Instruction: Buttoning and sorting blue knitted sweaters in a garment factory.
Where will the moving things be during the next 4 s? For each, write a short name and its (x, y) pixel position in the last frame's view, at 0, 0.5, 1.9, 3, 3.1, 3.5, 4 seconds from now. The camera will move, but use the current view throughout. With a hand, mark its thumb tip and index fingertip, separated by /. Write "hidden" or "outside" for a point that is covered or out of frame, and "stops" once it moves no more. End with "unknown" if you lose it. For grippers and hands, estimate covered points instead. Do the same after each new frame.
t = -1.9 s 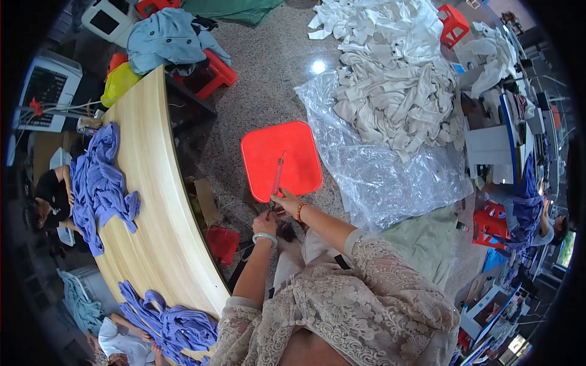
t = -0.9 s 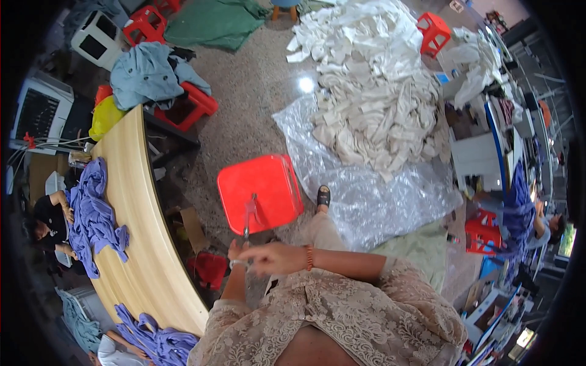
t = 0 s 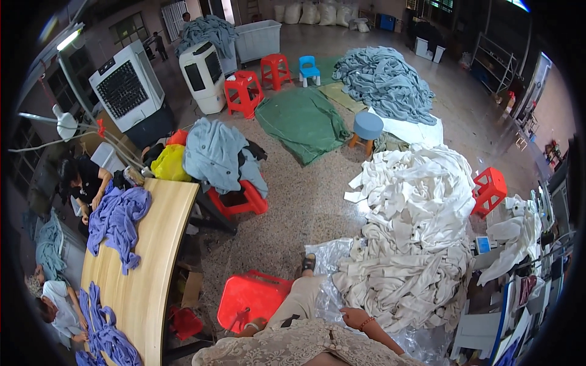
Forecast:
left hand: (267, 318)/(264, 315) (278, 234)/(275, 234) (266, 151)/(266, 152) (216, 137)/(216, 143) (216, 142)/(217, 147) (213, 146)/(215, 149) (197, 150)/(199, 152)
right hand: (344, 316)/(340, 312) (343, 234)/(341, 233) (280, 110)/(279, 114) (215, 103)/(215, 106) (211, 103)/(212, 106) (189, 107)/(191, 111) (165, 111)/(165, 114)

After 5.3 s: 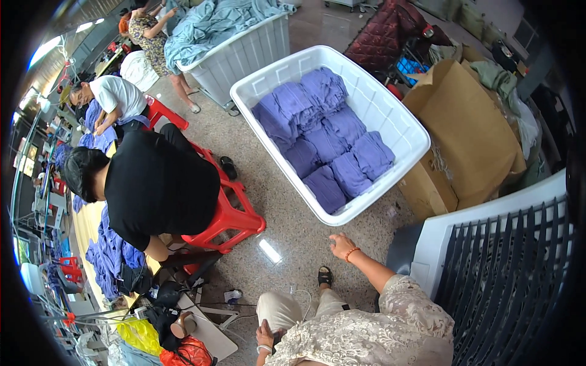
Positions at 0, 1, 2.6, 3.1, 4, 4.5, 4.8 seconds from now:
blue knitted buttoned cardigan: hidden (235, 19) (235, 19) (235, 19) (235, 19) (235, 19) (255, 16)
left hand: (281, 330)/(262, 319) (253, 247)/(256, 242) (141, 196)/(137, 189) (144, 223)/(137, 223) (203, 121)/(204, 126) (224, 51)/(227, 56) (226, 46)/(227, 50)
right hand: (331, 245)/(331, 238) (287, 175)/(285, 177) (253, 131)/(255, 132) (144, 230)/(143, 230) (229, 57)/(233, 60) (256, 2)/outside outside

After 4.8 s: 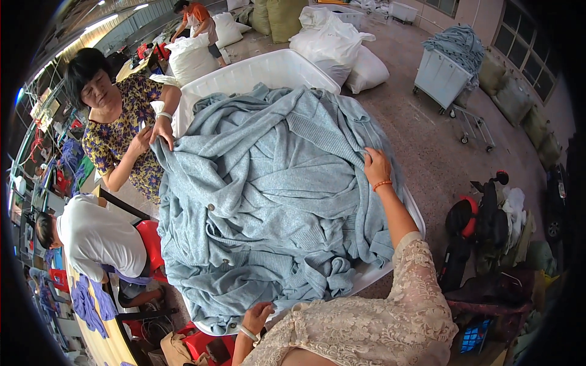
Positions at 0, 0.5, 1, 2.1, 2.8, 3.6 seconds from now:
blue knitted buttoned cardigan: (334, 151) (342, 187) (334, 186) (311, 191) (306, 195) (296, 185)
left hand: (270, 306)/(271, 304) (271, 285)/(282, 282) (303, 237)/(305, 229) (237, 274)/(237, 270) (286, 222)/(277, 201) (270, 196)/(262, 183)
right hand: (364, 156)/(366, 148) (296, 307)/(288, 307) (323, 264)/(323, 252) (401, 241)/(396, 233) (342, 163)/(346, 147) (309, 134)/(301, 121)

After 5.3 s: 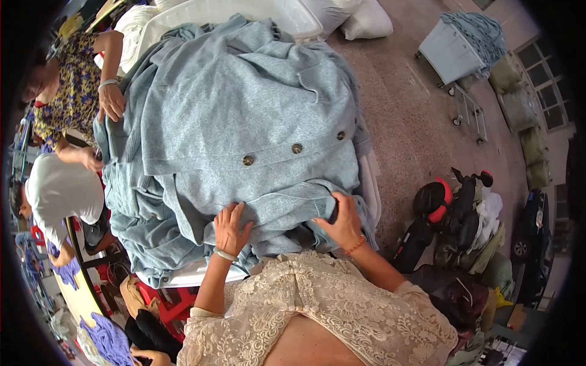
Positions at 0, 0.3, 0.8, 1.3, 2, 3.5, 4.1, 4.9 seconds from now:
slim metal buttoning tool: hidden hidden hidden hidden hidden (262, 173) (257, 173) (300, 163)
blue knitted buttoned cardigan: (252, 133) (256, 129) (251, 130) (248, 133) (248, 135) (230, 117) (240, 117) (271, 121)
left hand: (242, 220)/(235, 204) (238, 222)/(238, 214) (243, 196)/(239, 191) (224, 222)/(222, 219) (247, 208)/(242, 200) (259, 169)/(260, 164) (245, 174)/(248, 169) (288, 154)/(290, 144)
right hand: (323, 211)/(337, 192) (370, 182)/(361, 176) (330, 142)/(323, 135) (268, 184)/(268, 177) (262, 179)/(263, 176) (264, 177)/(262, 163) (267, 175)/(260, 171) (306, 170)/(305, 171)

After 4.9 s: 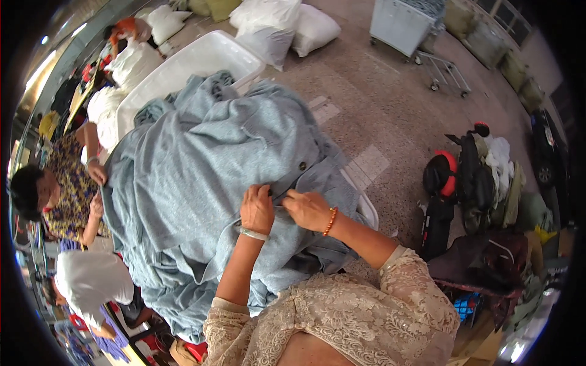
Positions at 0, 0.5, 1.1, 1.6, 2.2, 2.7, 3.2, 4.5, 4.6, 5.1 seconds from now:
slim metal buttoning tool: (282, 201) (273, 206) (270, 204) (274, 205) (287, 194) (299, 185) (294, 186) (340, 171) (337, 165) (339, 158)
blue knitted buttoned cardigan: (243, 174) (243, 171) (237, 173) (238, 167) (242, 165) (247, 150) (242, 155) (236, 174) (235, 174) (241, 179)
left hand: (269, 197)/(267, 188) (268, 196)/(268, 198) (271, 206)/(272, 198) (266, 202)/(269, 198) (304, 176)/(305, 166) (292, 177)/(289, 180) (290, 189)/(290, 185) (311, 159)/(309, 159) (313, 158)/(311, 158) (332, 153)/(328, 153)
right hand: (289, 206)/(290, 207) (277, 207)/(274, 192) (281, 206)/(277, 197) (281, 208)/(278, 205) (315, 190)/(318, 191) (299, 188)/(302, 179) (303, 191)/(300, 187) (343, 171)/(342, 169) (339, 165)/(338, 163) (340, 160)/(334, 147)

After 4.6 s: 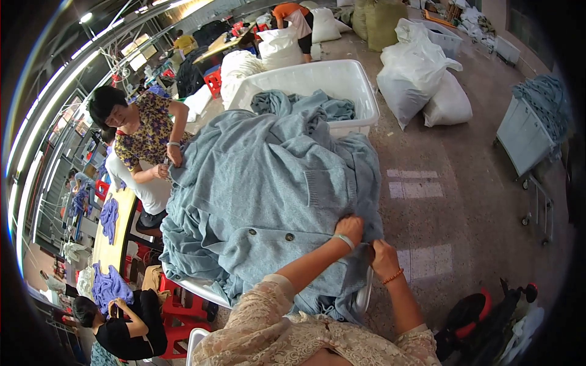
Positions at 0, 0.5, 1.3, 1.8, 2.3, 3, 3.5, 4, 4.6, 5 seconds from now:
blue knitted buttoned cardigan: (284, 197) (288, 203) (293, 206) (292, 203) (410, 203) (434, 243) (303, 60) (310, 107) stops
blue knitted buttoned cardigan: hidden hidden hidden hidden (282, 177) (282, 177) (301, 156) (342, 178) (369, 225) (380, 209)
left hand: (358, 227)/(356, 225) (370, 234)/(368, 232) (353, 247)/(355, 238) (337, 261)/(332, 229) (349, 275)/(350, 244) (313, 224)/(291, 206) (332, 244)/(331, 234) (329, 269)/(335, 262) (359, 207)/(365, 203) (379, 255)/(391, 247)
right hand: (371, 248)/(372, 245) (370, 244)/(372, 231) (369, 250)/(367, 249) (384, 241)/(390, 207) (494, 221)/(496, 205) (452, 190)/(456, 189) (309, 120)/(328, 90) (384, 215)/(376, 203) (373, 318)/(371, 310) (378, 267)/(380, 247)

